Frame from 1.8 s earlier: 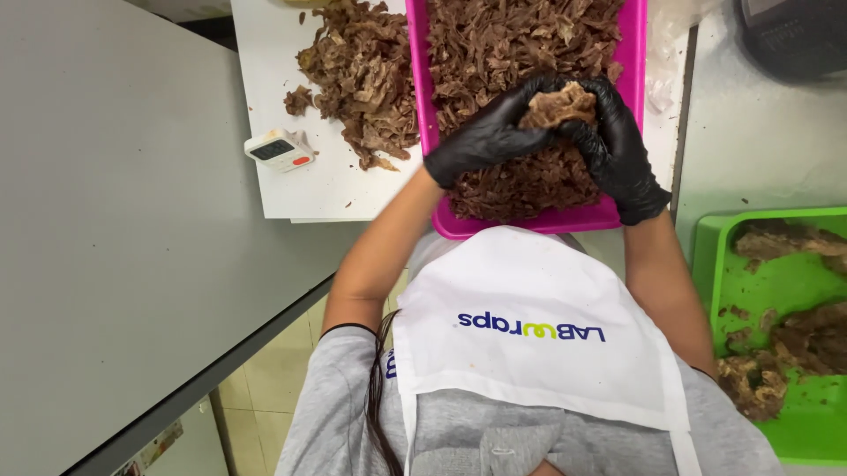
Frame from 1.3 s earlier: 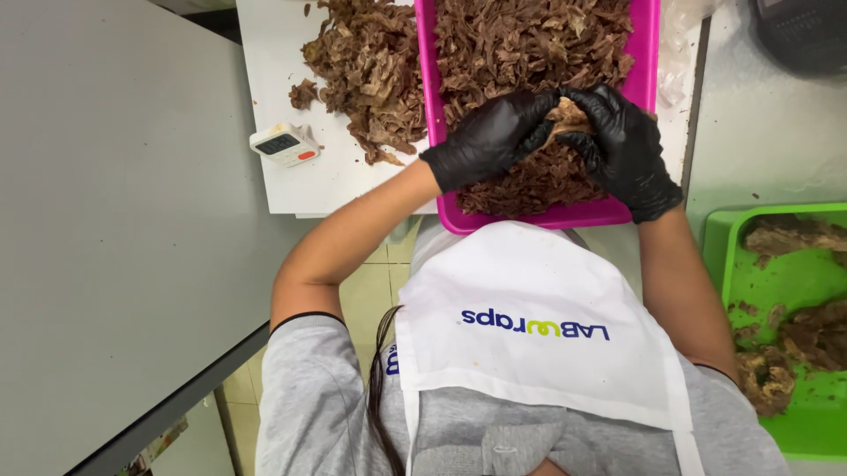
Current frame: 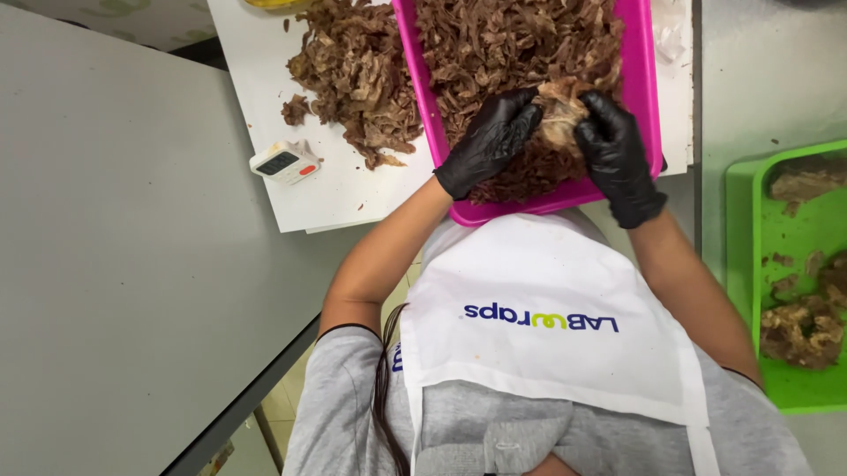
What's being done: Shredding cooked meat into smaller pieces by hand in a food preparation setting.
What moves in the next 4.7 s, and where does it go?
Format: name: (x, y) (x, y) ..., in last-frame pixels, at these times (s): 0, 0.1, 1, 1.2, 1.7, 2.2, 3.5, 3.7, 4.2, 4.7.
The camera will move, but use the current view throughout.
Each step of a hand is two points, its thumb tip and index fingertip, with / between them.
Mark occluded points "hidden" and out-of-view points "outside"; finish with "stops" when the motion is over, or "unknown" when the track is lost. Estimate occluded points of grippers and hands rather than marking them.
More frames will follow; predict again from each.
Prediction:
large chunk of cooked meat: (560, 114) (561, 121) (533, 154) (533, 154) (533, 154) (500, 147) (563, 103) (555, 89) (550, 103) (571, 89)
left hand: (530, 114)/(538, 100) (521, 116)/(521, 91) (534, 82)/(535, 67) (535, 85)/(539, 65) (487, 44)/(487, 32) (478, 137)/(488, 123) (486, 21)/(486, 10) (519, 59)/(542, 19) (529, 78)/(534, 65) (460, 21)/(467, 20)
right hand: (581, 128)/(583, 100) (598, 128)/(593, 107) (549, 90)/(558, 71) (546, 88)/(552, 76) (611, 46)/(588, 2) (514, 157)/(510, 143) (580, 76)/(587, 61) (560, 85)/(576, 64) (553, 89)/(562, 77) (578, 79)/(596, 56)

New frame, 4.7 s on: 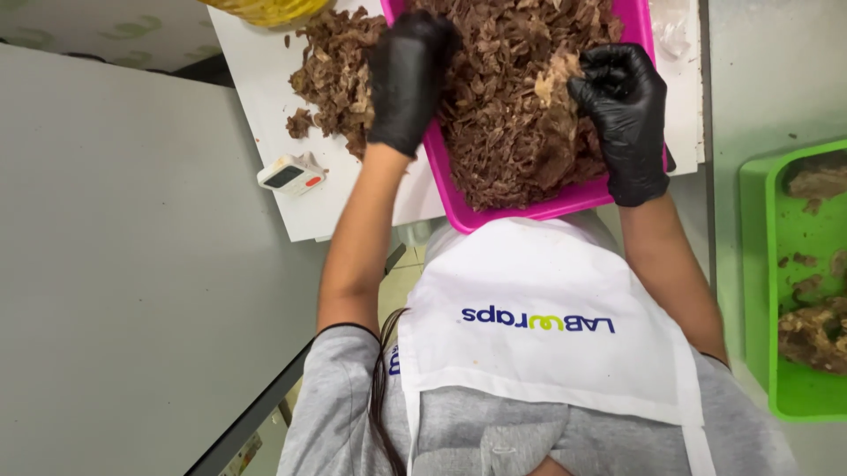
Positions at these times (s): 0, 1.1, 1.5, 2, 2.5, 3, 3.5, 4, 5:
large chunk of cooked meat: (557, 99) (578, 113) (590, 98) (599, 99) (620, 66) (609, 57) (635, 55) (601, 59) (567, 47)
left hand: (447, 36)/(454, 35) (498, 52)/(505, 36) (536, 105)/(563, 94) (502, 112)/(507, 96) (577, 108)/(577, 60) (581, 101)/(575, 57) (559, 83)/(554, 71) (478, 27)/(497, 24) (509, 82)/(535, 74)
right hand: (568, 87)/(584, 63) (611, 87)/(611, 79) (608, 84)/(607, 77) (645, 83)/(645, 82) (656, 61)/(650, 49) (601, 70)/(621, 38) (633, 76)/(671, 35) (657, 23)/(639, 3) (593, 36)/(565, 29)

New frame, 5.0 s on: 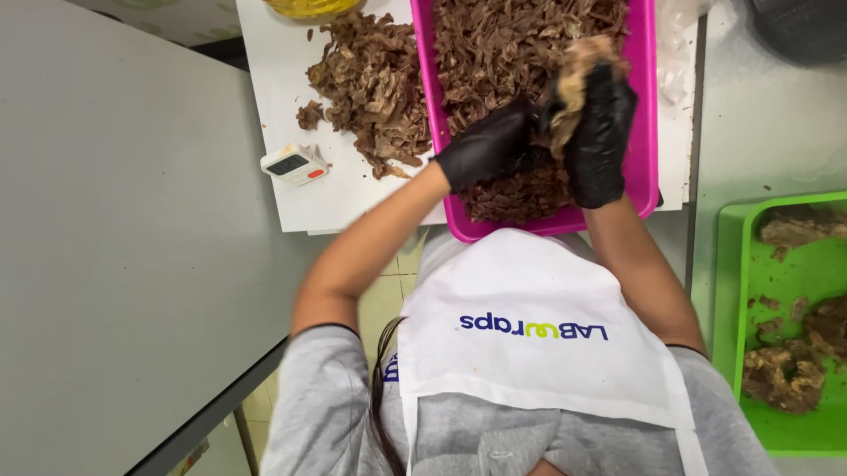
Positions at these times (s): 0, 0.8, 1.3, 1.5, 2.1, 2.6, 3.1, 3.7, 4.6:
large chunk of cooked meat: (580, 82) (612, 53) (585, 55) (628, 50) (522, 130) (528, 115) (544, 107) (534, 139) (545, 146)
thin strip of cooked meat: hidden hidden hidden hidden (494, 79) (542, 67) (554, 46) (551, 40) (602, 24)
left hand: (519, 107)/(544, 103) (545, 135)/(537, 106) (539, 129)/(535, 153) (536, 150)/(543, 141) (485, 85)/(501, 68) (509, 98)/(512, 74) (509, 73)/(513, 50) (462, 54)/(473, 43) (521, 107)/(533, 87)
right hand: (607, 75)/(580, 65) (604, 29)/(600, 11) (562, 73)/(603, 41) (645, 38)/(627, 49) (534, 169)/(552, 131) (531, 98)/(545, 99) (543, 74)/(557, 43) (547, 61)/(544, 48) (637, 1)/(628, 7)

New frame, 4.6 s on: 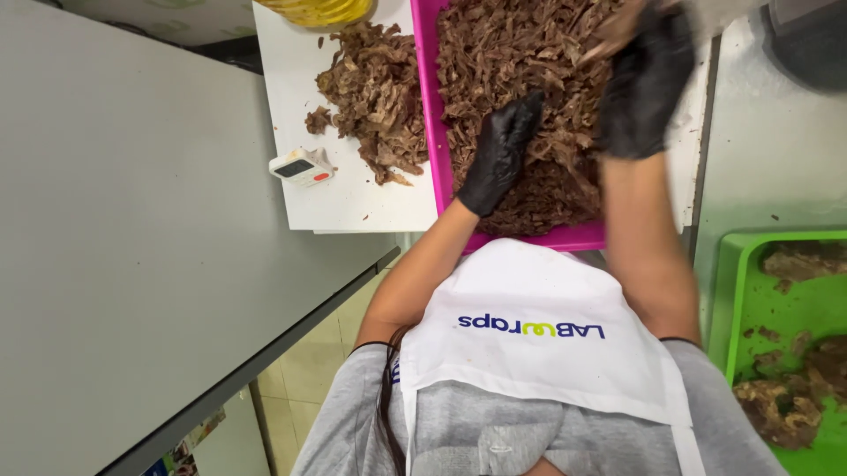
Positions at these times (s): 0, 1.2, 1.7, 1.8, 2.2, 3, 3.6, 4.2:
large chunk of cooked meat: (556, 152) (524, 185) stops
thin strip of cooked meat: (615, 33) (540, 86) (531, 87) (540, 84) (556, 103) (528, 81) (533, 58) (520, 55)
left hand: (534, 113)/(546, 93) (470, 58)/(477, 58) (529, 88)/(524, 77) (532, 81)/(527, 77) (481, 43)/(485, 31) (462, 35)/(494, 30) (525, 61)/(523, 29) (474, 50)/(479, 39)
right hand: (651, 11)/(642, 17) (546, 91)/(554, 67) (527, 97)/(536, 71) (534, 93)/(545, 68) (572, 97)/(581, 73) (558, 106)/(567, 90) (534, 59)/(539, 37) (551, 52)/(557, 47)

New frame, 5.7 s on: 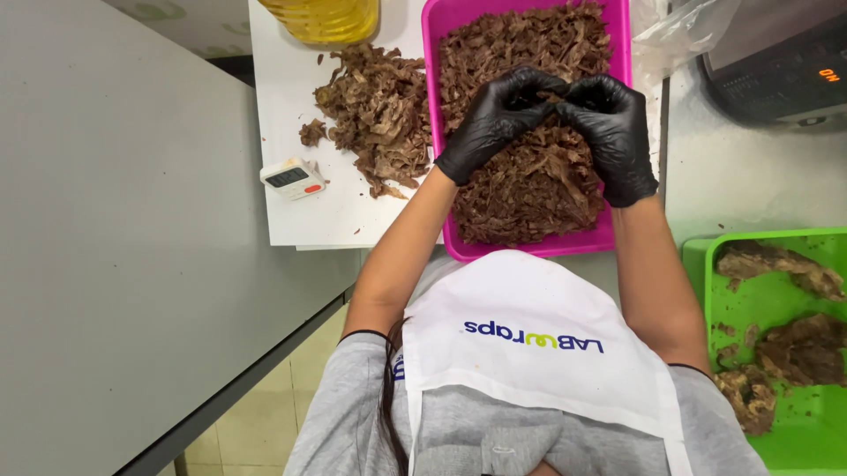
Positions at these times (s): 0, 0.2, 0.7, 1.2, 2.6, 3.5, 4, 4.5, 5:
large chunk of cooked meat: (553, 169) (553, 169) (553, 169) (553, 169) (553, 169) (553, 169) (553, 169) (553, 169) (534, 151)
thin strip of cooked meat: (553, 99) (551, 104) (557, 106) (542, 112) hidden hidden hidden hidden hidden
left hand: (551, 113)/(563, 85) (508, 74)/(542, 80) (548, 116)/(556, 100) (529, 83)/(529, 66) (486, 86)/(487, 75) (495, 123)/(502, 107) (473, 157)/(483, 147) (478, 154)/(485, 138) (507, 137)/(526, 133)
right hand: (560, 105)/(567, 95) (557, 110)/(565, 101) (561, 112)/(571, 100) (559, 118)/(573, 111) (523, 161)/(507, 146) (513, 195)/(515, 192) (401, 109)/(384, 90) unknown

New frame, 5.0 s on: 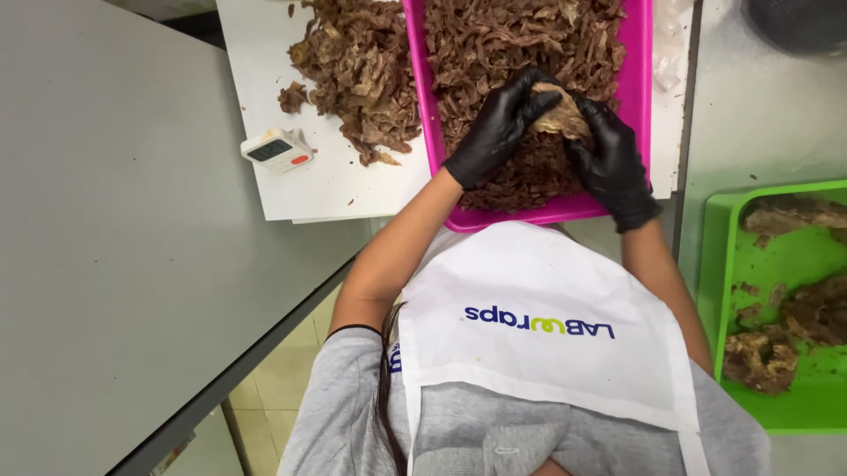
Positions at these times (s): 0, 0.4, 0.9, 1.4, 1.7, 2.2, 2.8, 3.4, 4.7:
large chunk of cooked meat: (560, 112) (542, 107) (578, 95) (590, 119) (581, 119) (584, 106) (587, 115) (585, 117) (583, 100)
left hand: (527, 89)/(550, 83) (526, 72)/(542, 46) (548, 88)/(562, 78) (508, 49)/(517, 37) (554, 81)/(561, 57) (556, 93)/(574, 67) (486, 21)/(497, 28) (531, 90)/(536, 64) (518, 67)/(547, 59)
right hand: (567, 139)/(576, 99) (551, 129)/(551, 108) (562, 111)/(577, 78) (608, 75)/(588, 78) (601, 80)/(587, 79) (571, 100)/(569, 87) (589, 118)/(582, 98) (603, 69)/(602, 57) (587, 75)/(592, 83)

